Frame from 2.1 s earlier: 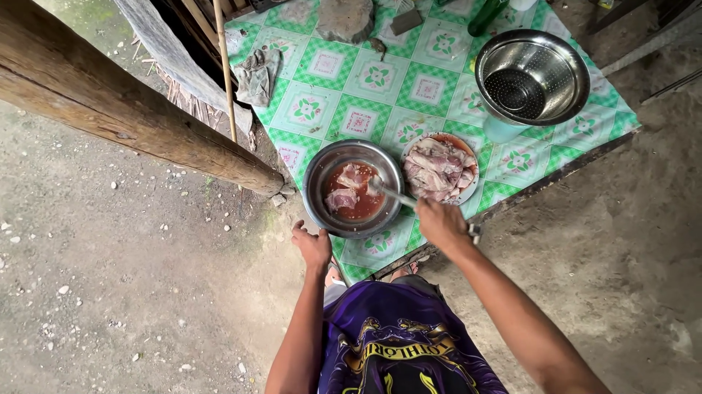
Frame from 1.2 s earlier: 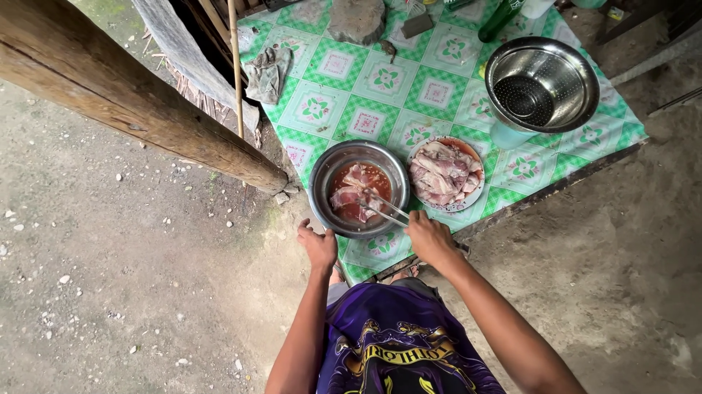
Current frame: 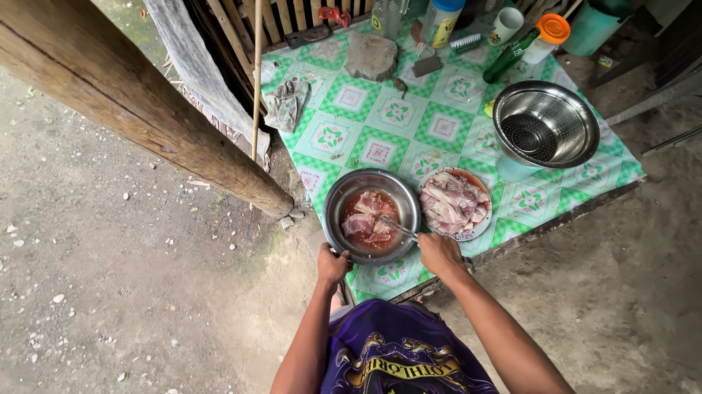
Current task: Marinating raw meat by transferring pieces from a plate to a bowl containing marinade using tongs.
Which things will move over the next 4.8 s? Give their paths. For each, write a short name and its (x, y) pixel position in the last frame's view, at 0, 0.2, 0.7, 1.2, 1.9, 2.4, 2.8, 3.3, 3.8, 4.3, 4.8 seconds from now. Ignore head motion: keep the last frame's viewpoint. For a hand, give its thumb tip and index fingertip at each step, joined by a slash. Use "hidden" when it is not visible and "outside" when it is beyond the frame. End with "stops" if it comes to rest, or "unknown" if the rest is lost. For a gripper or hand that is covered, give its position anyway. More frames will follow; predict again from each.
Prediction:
metal tongs: (408, 232) (407, 231) (395, 244) (406, 269) (402, 242) (423, 243) (405, 231) (399, 236) (396, 238) (395, 246) (395, 237)
left hand: (347, 250)/(337, 247) (348, 249)/(343, 252) (350, 256)/(345, 264) (340, 274)/(342, 274) (339, 254)/(341, 254) (328, 280)/(329, 277) (329, 264)/(324, 260) (339, 247)/(342, 252) (350, 253)/(345, 266) stops
right hand: (424, 245)/(425, 247) (427, 247)/(426, 247) (405, 262)/(410, 257) (395, 287)/(399, 283) (410, 263)/(420, 247) (439, 265)/(441, 243) (421, 249)/(423, 239) (415, 256)/(415, 240) (403, 264)/(409, 253) (399, 268)/(408, 255) (404, 260)/(414, 246)

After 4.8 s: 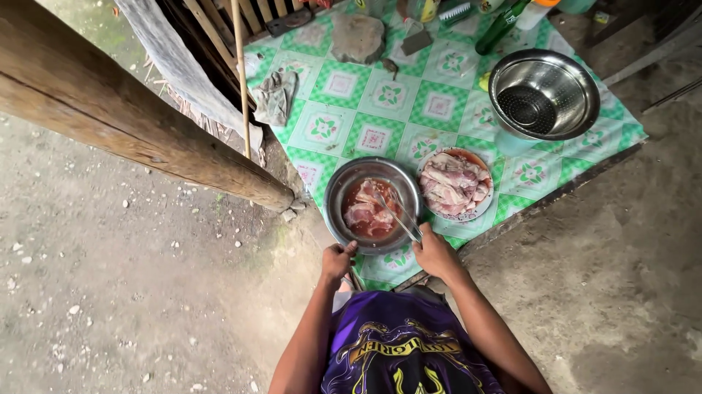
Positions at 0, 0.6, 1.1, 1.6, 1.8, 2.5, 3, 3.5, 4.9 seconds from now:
metal tongs: (403, 221) (450, 216) (457, 201) (439, 183) (441, 185) (473, 186) (487, 191) (452, 200) (386, 191)
pale pink raw meat chunk: hidden hidden hidden hidden hidden hidden (441, 164) (423, 166) (359, 195)
left hand: (356, 242)/(353, 255) (327, 241)/(320, 241) (337, 232)/(329, 229) (335, 239)/(323, 234) (336, 240)/(321, 235) (334, 235)/(318, 229) (334, 235)/(318, 229) (333, 235)/(316, 230) (336, 244)/(318, 239)
right hand: (414, 242)/(422, 228) (451, 234)/(456, 231) (463, 219)/(472, 209) (456, 204)/(456, 201) (459, 204)/(460, 201) (484, 213)/(493, 210) (496, 218)/(504, 215) (465, 230)/(468, 230) (399, 206)/(404, 198)

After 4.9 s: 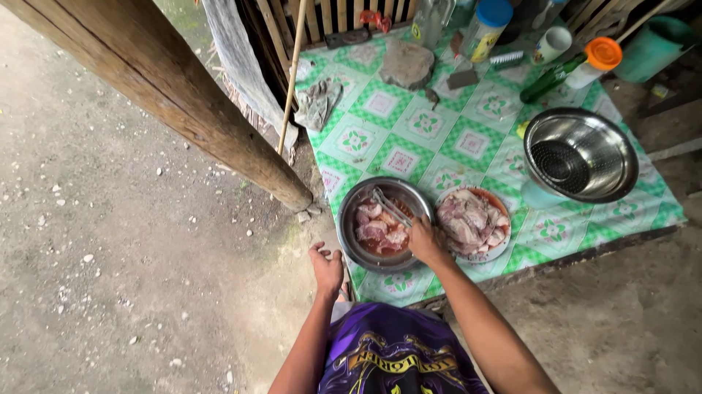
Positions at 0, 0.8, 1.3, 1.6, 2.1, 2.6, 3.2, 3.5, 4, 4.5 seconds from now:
metal tongs: (398, 212) (397, 232) (398, 234) (398, 236) (394, 232) (391, 235) (391, 239) (389, 237) (385, 220) (384, 224)
pale pink raw meat chunk: (371, 210) (374, 198) (379, 199) (379, 199) (380, 201) (384, 205) (385, 198) stops
left hand: (337, 252)/(322, 244) (347, 249)/(335, 241) (349, 256)/(339, 246) (351, 255)/(341, 245) (344, 254)/(336, 245) (341, 256)/(334, 245) (351, 259)/(344, 248) (355, 252)/(351, 251) (364, 261)/(362, 268) (362, 260)/(361, 266)
right hand: (408, 230)/(415, 223) (405, 250)/(410, 239) (403, 255)/(414, 237) (402, 247)/(408, 230) (401, 249)/(406, 233) (394, 251)/(403, 236) (395, 254)/(401, 242) (396, 252)/(402, 235) (395, 239)/(397, 220) (397, 241)/(397, 218)

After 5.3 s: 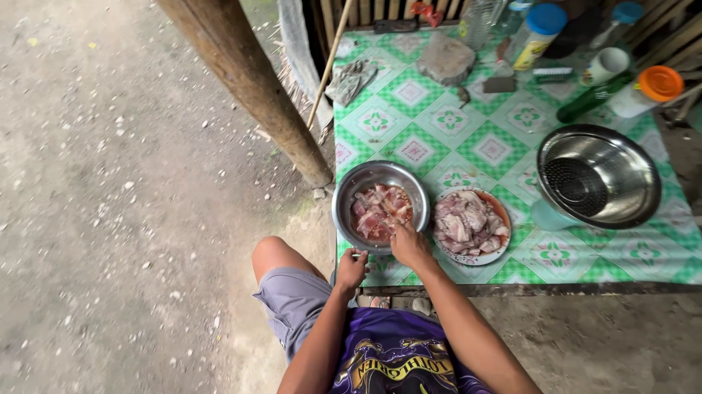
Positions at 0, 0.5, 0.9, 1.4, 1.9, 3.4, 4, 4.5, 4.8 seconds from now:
metal tongs: (395, 220) (403, 235) (453, 239) (484, 256) (476, 258) (482, 248) (485, 236) (442, 225) (420, 213)
long fatty raw meat strip: hidden hidden hidden hidden (473, 215) (461, 215) (458, 203) (408, 198) (386, 194)
left hand: (367, 251)/(363, 255) (366, 245)/(367, 253) (362, 248)/(364, 257) (361, 248)/(364, 255) (360, 246)/(361, 254) (360, 249)/(363, 257) (358, 249)/(361, 256) (355, 247)/(357, 256) (353, 246)/(355, 255)
right hand: (393, 236)/(398, 224) (408, 260)/(417, 251) (452, 262)/(465, 250) (489, 279)/(499, 277) (478, 285)/(491, 282) (485, 272)/(486, 277) (488, 261)/(489, 269) (450, 251)/(451, 250) (430, 235)/(431, 236)

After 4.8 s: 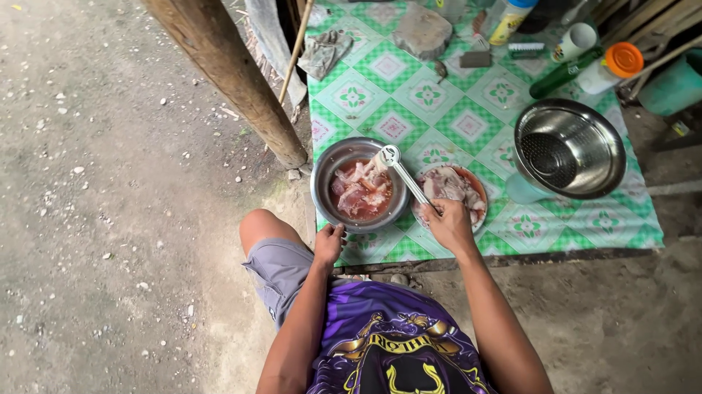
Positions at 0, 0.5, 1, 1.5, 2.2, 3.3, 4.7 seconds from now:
metal tongs: (412, 185) (382, 169) (367, 175) (380, 179) (386, 192) (389, 193) (396, 197)
long fatty raw meat strip: (376, 167) (359, 170) (362, 169) (356, 167) (365, 169) (364, 166) (372, 170)
left hand: (341, 224)/(344, 233) (337, 225)/(330, 221) (331, 228)/(324, 224) (332, 228)/(325, 223) (334, 227)/(327, 223) (338, 224)/(333, 221) (347, 230)/(344, 225)
right hand: (423, 206)/(423, 207) (396, 183)/(400, 185) (385, 189)/(387, 188) (391, 198)/(395, 185) (392, 205)/(396, 196) (397, 222)/(405, 204) (401, 208)/(405, 194)

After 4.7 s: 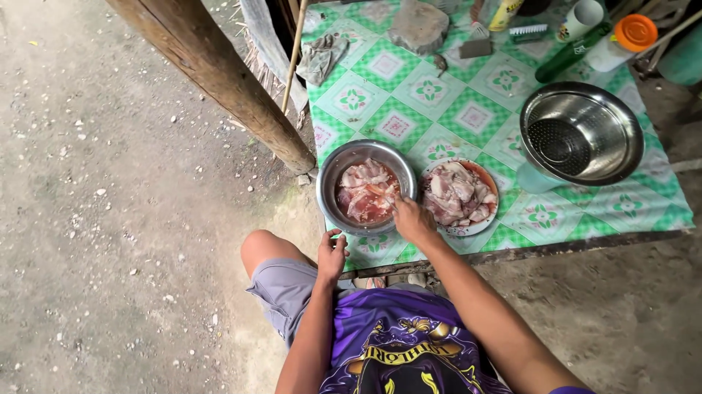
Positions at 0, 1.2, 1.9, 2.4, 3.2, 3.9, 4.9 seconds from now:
metal tongs: (391, 200) (378, 206) (372, 198) (389, 201) (388, 204) (470, 195) (471, 198)
right hand: (395, 212)/(399, 197) (386, 219)/(389, 202) (384, 216)/(385, 196) (396, 214)/(399, 194) (401, 227)/(411, 207) (478, 215)/(485, 214) (479, 224)/(486, 228)

